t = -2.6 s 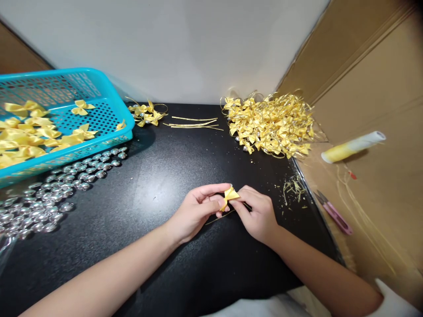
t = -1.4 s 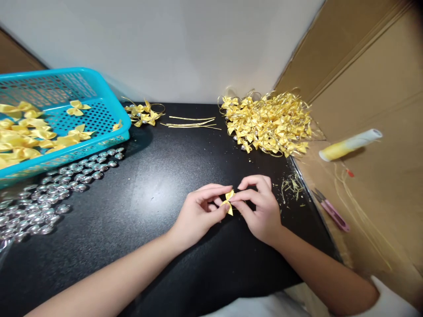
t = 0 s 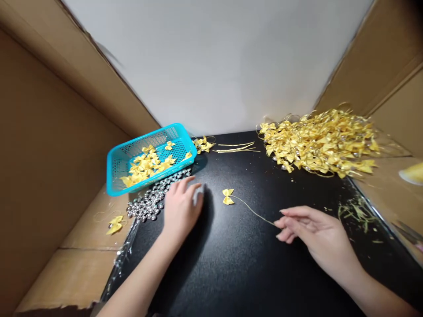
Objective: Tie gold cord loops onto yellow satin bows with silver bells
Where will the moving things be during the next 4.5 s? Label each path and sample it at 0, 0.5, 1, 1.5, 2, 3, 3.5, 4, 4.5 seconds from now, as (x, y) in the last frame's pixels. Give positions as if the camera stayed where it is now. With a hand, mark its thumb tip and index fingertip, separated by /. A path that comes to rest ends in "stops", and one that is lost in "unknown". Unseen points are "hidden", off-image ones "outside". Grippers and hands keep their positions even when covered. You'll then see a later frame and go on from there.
yellow satin bow: (228, 196) (228, 196) (228, 196) (228, 196) (228, 196) (264, 218) (271, 214) (269, 219) (257, 196)
small silver bell: hidden hidden (253, 205) (269, 215) (266, 217) (261, 219) (258, 212) (256, 206) (253, 201)
needle with thin yellow thread: (254, 212) (253, 208) (265, 215) (271, 210) (269, 207) (261, 196) (280, 207) (292, 198) (298, 209)
left hand: (201, 192)/(202, 186) (191, 184)/(191, 182) (253, 204)/(250, 198) (270, 220)/(265, 209) (269, 222)/(271, 224) (246, 184)/(248, 184) (288, 215)/(281, 203) (268, 228)/(276, 228) (257, 190)/(257, 187)
right hand: (282, 218)/(280, 215) (278, 211)/(269, 206) (273, 216)/(274, 217) (272, 220)/(279, 221) (264, 232)/(263, 222) (264, 220)/(264, 205) (294, 203)/(290, 205) (330, 179)/(328, 179) (346, 195)/(345, 197)

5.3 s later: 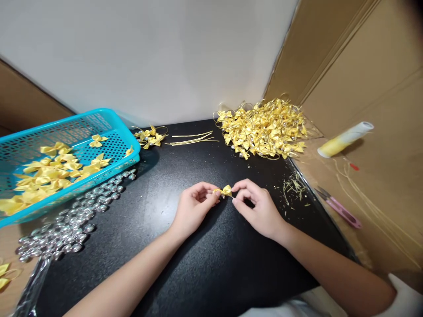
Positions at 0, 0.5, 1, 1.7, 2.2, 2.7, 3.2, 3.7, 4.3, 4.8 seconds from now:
left hand: (223, 193)/(220, 194) (224, 198)/(220, 199) (223, 198)/(220, 199) (221, 198)/(220, 199) (219, 198)/(217, 198) (220, 194)/(216, 195) (219, 196)/(216, 199) (219, 197)/(217, 201) stops
right hand: (234, 200)/(232, 196) (233, 202)/(237, 200) (233, 202)/(237, 201) (233, 203)/(235, 206) (229, 199)/(227, 200) (228, 198)/(225, 201) (228, 200)/(226, 205) stops

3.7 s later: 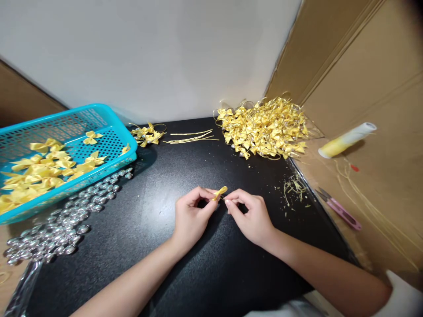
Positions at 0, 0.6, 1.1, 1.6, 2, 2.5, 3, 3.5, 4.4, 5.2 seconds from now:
needle with thin yellow thread: (223, 199) (223, 200) (223, 200) (224, 200) (224, 201) (225, 201) (225, 200) (232, 212) (227, 202) (226, 201)
left hand: (218, 198)/(216, 202) (217, 198)/(217, 202) (216, 199)/(216, 204) (217, 199)/(216, 204) (218, 200)/(217, 207) (222, 204)/(221, 210) (221, 198)/(216, 202) (222, 198)/(217, 198) (223, 201)/(220, 204) (222, 201)/(219, 204)
right hand: (228, 201)/(225, 207) (227, 202)/(225, 208) (227, 202)/(226, 207) (227, 202)/(226, 207) (228, 201)/(225, 207) (229, 202)/(227, 209) (223, 206)/(228, 203) (229, 200)/(229, 202) (232, 206)/(245, 217) (231, 205)/(244, 218)

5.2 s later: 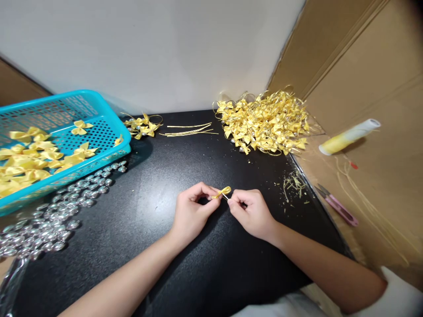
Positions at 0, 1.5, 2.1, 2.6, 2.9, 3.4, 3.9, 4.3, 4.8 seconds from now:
yellow satin bow: (223, 192) (222, 192) (225, 193) (230, 198) (225, 193) (229, 207) (212, 193) (209, 190) (229, 216)
small silver bell: hidden hidden hidden hidden hidden (226, 209) (210, 196) (206, 191) hidden
needle with thin yellow thread: (225, 197) (225, 199) (229, 203) (233, 208) (264, 180) (250, 180) (230, 167) (229, 164) (239, 180)
left hand: (220, 197)/(218, 200) (220, 197)/(217, 201) (222, 199)/(221, 204) (225, 202)/(225, 209) (219, 195)/(220, 200) (229, 202)/(230, 203) (215, 190)/(219, 181) (216, 190)/(215, 184) (227, 220)/(229, 218)
right hand: (230, 201)/(243, 214) (228, 203)/(240, 217) (228, 197)/(230, 199) (239, 184)/(238, 191) (327, 151)/(321, 159) (294, 109)/(299, 114) (261, 117)/(264, 120) (256, 115)/(262, 122) (252, 119)/(257, 121)

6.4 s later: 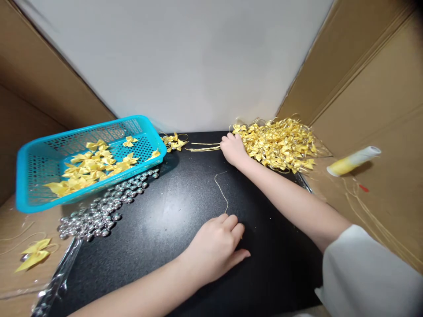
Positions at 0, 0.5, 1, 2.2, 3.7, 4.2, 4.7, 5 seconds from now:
short gold cord: hidden hidden (220, 176) (219, 205) (224, 210) (229, 218) (231, 220) (232, 221)
left hand: (246, 253)/(239, 238) (221, 205)/(218, 203) (207, 180)/(208, 181) (208, 206)/(206, 210) (221, 207)/(219, 206) (223, 215)/(224, 211) stops
right hand: (224, 145)/(220, 151) (223, 141)/(219, 147) (231, 169)/(233, 174) (232, 222)/(229, 213) (230, 214)/(235, 209) (230, 212)/(239, 209) (228, 214)/(237, 211) (229, 215)/(231, 213)

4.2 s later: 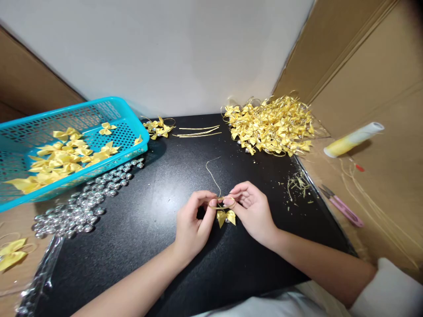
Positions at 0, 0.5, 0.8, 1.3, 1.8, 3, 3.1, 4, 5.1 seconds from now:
yellow satin bow: (226, 217) (226, 217) (226, 217) (226, 217) (226, 217) (226, 217) (226, 217) (224, 204) (224, 197)
small silver bell: (227, 221) (227, 221) (227, 221) (227, 221) (227, 221) (227, 221) (227, 221) hidden (224, 203)
left hand: (214, 203)/(215, 199) (216, 205)/(215, 199) (215, 205)/(217, 200) (215, 204)/(218, 208) (220, 206)/(222, 206) (217, 204)/(220, 206) (218, 205)/(221, 206) (218, 210)/(216, 213) (225, 204)/(217, 199)
right hand: (222, 200)/(231, 196) (219, 202)/(229, 198) (221, 203)/(223, 201) (222, 201)/(227, 201) (224, 202)/(227, 202) (225, 198)/(220, 198) (226, 199)/(221, 202) (231, 198)/(230, 206) (229, 196)/(230, 202)

